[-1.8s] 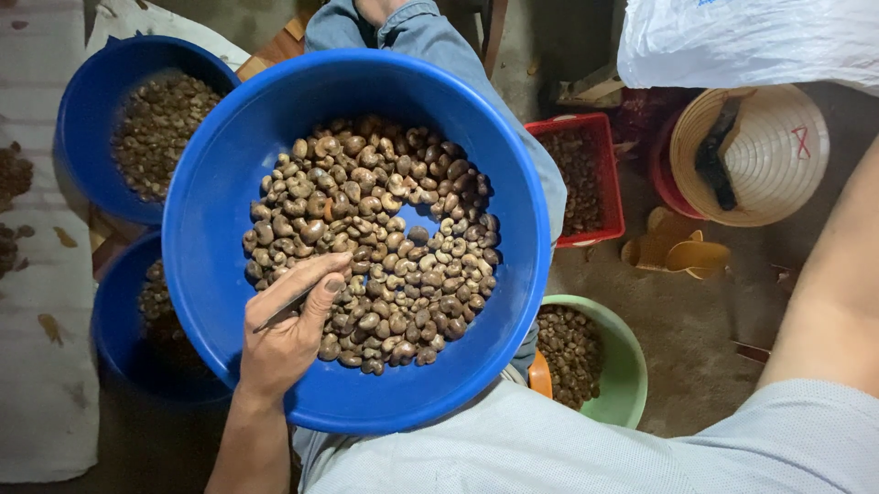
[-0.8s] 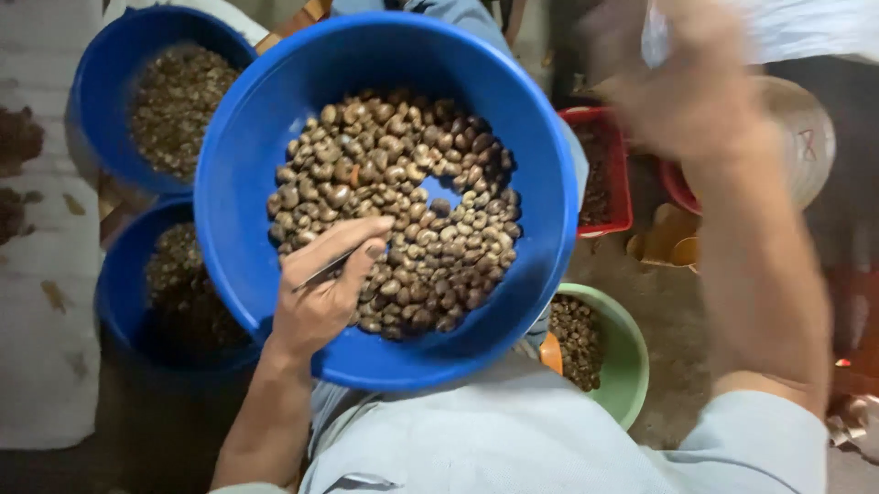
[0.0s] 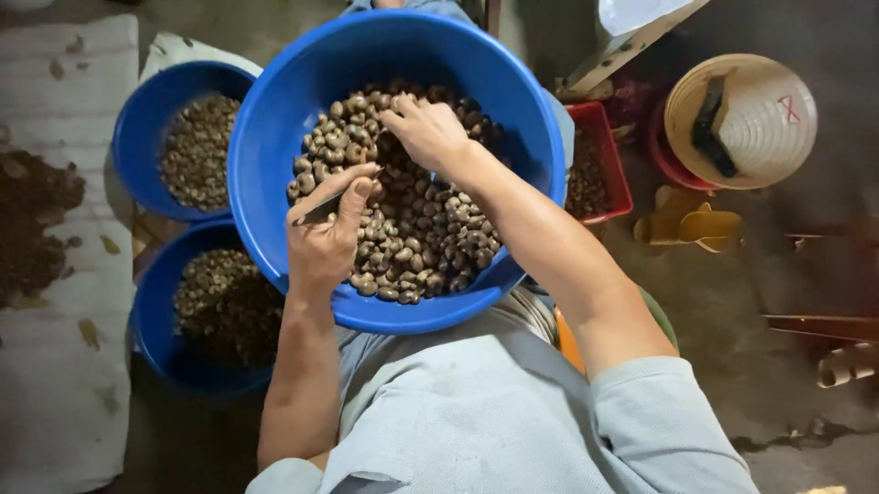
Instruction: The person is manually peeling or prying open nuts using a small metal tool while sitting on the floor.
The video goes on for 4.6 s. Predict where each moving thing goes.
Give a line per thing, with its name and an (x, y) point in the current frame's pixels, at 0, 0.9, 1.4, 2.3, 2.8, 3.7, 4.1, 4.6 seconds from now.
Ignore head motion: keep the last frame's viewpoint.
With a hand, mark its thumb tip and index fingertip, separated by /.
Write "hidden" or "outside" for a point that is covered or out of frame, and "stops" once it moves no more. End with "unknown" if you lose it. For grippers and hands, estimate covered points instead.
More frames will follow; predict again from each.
small metal knife: (323, 209) (351, 241) (343, 240) (353, 242) (368, 249) (360, 243) (356, 242) (352, 241)
left hand: (362, 183)/(373, 167) (390, 218)/(404, 199) (380, 219)/(391, 196) (383, 219)/(398, 200) (401, 229)/(412, 208) (391, 221)/(401, 199) stops
right hand: (399, 124)/(397, 117) (431, 203)/(413, 184) (430, 209)/(415, 193) (430, 205)/(416, 190) (436, 199)/(423, 180) (430, 213)/(418, 186) (427, 212)/(415, 186) (431, 205)/(426, 181)

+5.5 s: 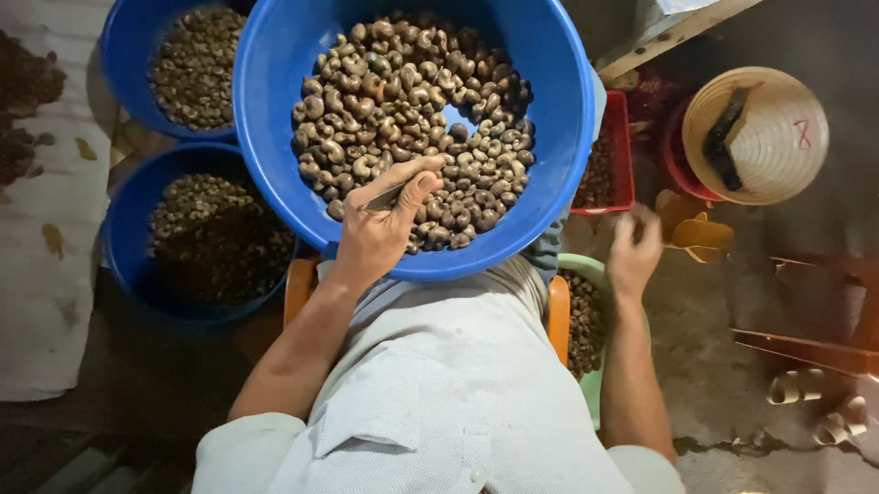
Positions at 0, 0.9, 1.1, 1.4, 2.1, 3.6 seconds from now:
small metal knife: (387, 196) (361, 189) (378, 198) (384, 199) (385, 205) (399, 206)
cashew nut in shell: hidden (436, 104) (455, 143) (454, 152) (461, 169) (462, 172)
left hand: (425, 178)/(442, 157) (404, 168)/(410, 139) (419, 174)/(433, 143) (424, 184)/(440, 153) (426, 190)/(440, 163) (436, 191)/(452, 168)
right hand: (619, 218)/(629, 211) (443, 117)/(441, 107) (459, 154)/(449, 141) (473, 157)/(452, 144) (461, 183)/(458, 151) (465, 185)/(468, 152)

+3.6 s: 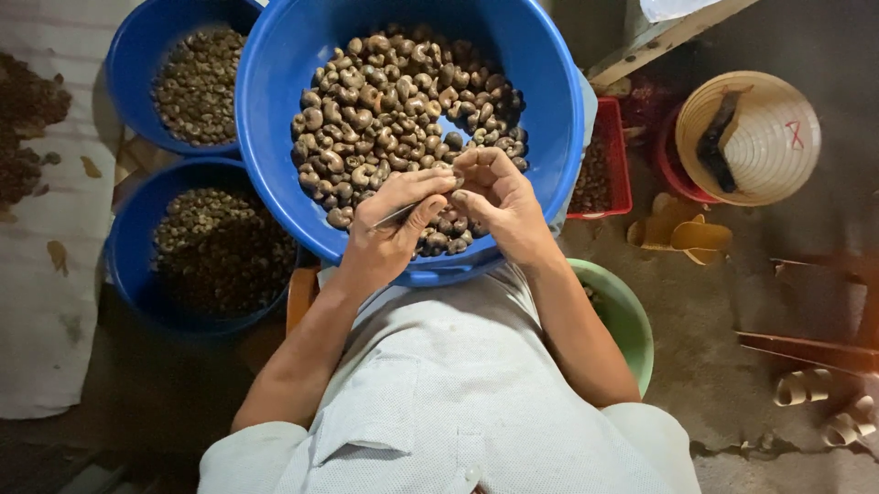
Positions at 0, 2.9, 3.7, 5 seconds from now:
small metal knife: (396, 214) (234, 178) (253, 188) (398, 225)
left hand: (432, 199)/(447, 176) (253, 151)/(261, 145) (279, 144)/(292, 127) (433, 216)/(448, 187)
right hand: (460, 192)/(462, 161) outside (411, 166)/(410, 152) (464, 207)/(460, 179)

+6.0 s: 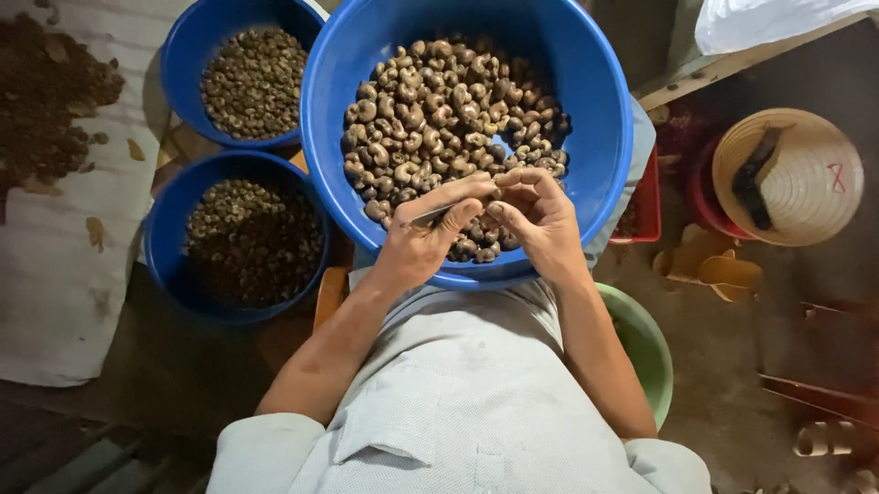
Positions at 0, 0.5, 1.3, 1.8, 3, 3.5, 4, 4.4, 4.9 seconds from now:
cashew nut in shell: hidden hidden hidden hidden (484, 131) (506, 179) (504, 184) (492, 192) (490, 192)
left hand: (470, 204)/(488, 181) (471, 206)/(486, 180) (471, 201)/(483, 187) (476, 203)/(494, 194) (462, 182)/(479, 156) (482, 203)/(502, 181) (478, 200)/(497, 180) (473, 201)/(489, 180) (467, 200)/(485, 181)
right hand: (498, 206)/(502, 180) (500, 199)/(506, 175) (496, 205)/(498, 179) (613, 291)/(627, 294) (478, 144)/(490, 130) (508, 194)/(500, 164) (502, 203)/(498, 166) (492, 212)/(492, 176) (495, 211)/(488, 178)

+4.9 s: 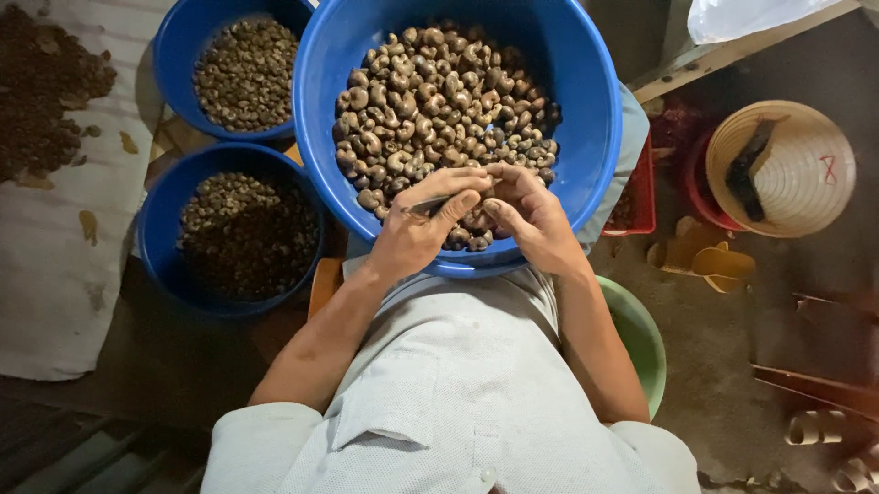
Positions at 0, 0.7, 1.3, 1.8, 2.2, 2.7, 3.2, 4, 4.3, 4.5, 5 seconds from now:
small metal knife: (430, 204) (427, 202) (433, 209) (427, 204) (418, 198) (372, 170) (369, 167) (420, 202) (410, 198) (409, 194) (413, 203)
cashew nut in shell: (490, 185) (491, 187) (491, 184) (623, 193) hidden hidden hidden hidden hidden hidden hidden
left hand: (468, 193)/(486, 174) (467, 198)/(484, 174) (472, 203)/(489, 186) (473, 187)/(487, 174) (471, 188)/(477, 166) (420, 157)/(425, 131) (410, 149)/(410, 124) (461, 186)/(476, 166) (450, 186)/(469, 166) (449, 185)/(464, 163) (455, 190)/(473, 169)
right hand: (495, 204)/(489, 172) (501, 202)/(485, 170) (491, 207)/(486, 173) (615, 198)/(631, 181) (595, 309)/(613, 304) (554, 100)/(565, 62) (469, 111)/(465, 80) (484, 188)/(495, 167) (480, 193)/(493, 171) (475, 193)/(484, 168) (479, 190)/(482, 177)

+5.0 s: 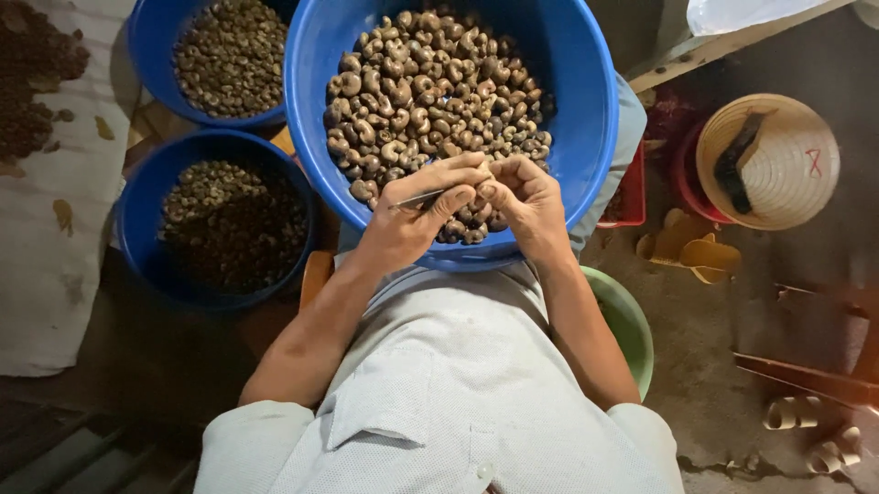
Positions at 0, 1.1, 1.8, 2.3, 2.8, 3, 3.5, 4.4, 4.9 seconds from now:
small metal knife: (419, 199) (429, 201) (425, 206) (426, 198) (419, 188) (400, 184) (372, 181) (419, 197) (410, 186)
cashew nut in shell: (486, 176) (487, 174) (495, 170) (620, 206) hidden hidden hidden hidden hidden
left hand: (462, 186)/(481, 164) (472, 192)/(484, 166) (472, 191)/(485, 163) (474, 183)/(485, 169) (466, 172)/(482, 154) (445, 163)/(467, 145) (415, 149)/(435, 136) (460, 186)/(475, 156) (452, 181)/(470, 163)
right hand: (484, 186)/(486, 172) (489, 188)/(477, 164) (494, 186)/(493, 169) (624, 214)/(622, 206) (589, 309)/(605, 304) (630, 231)/(637, 221) (456, 159)/(444, 142) (479, 192)/(479, 156) (476, 199)/(476, 165)

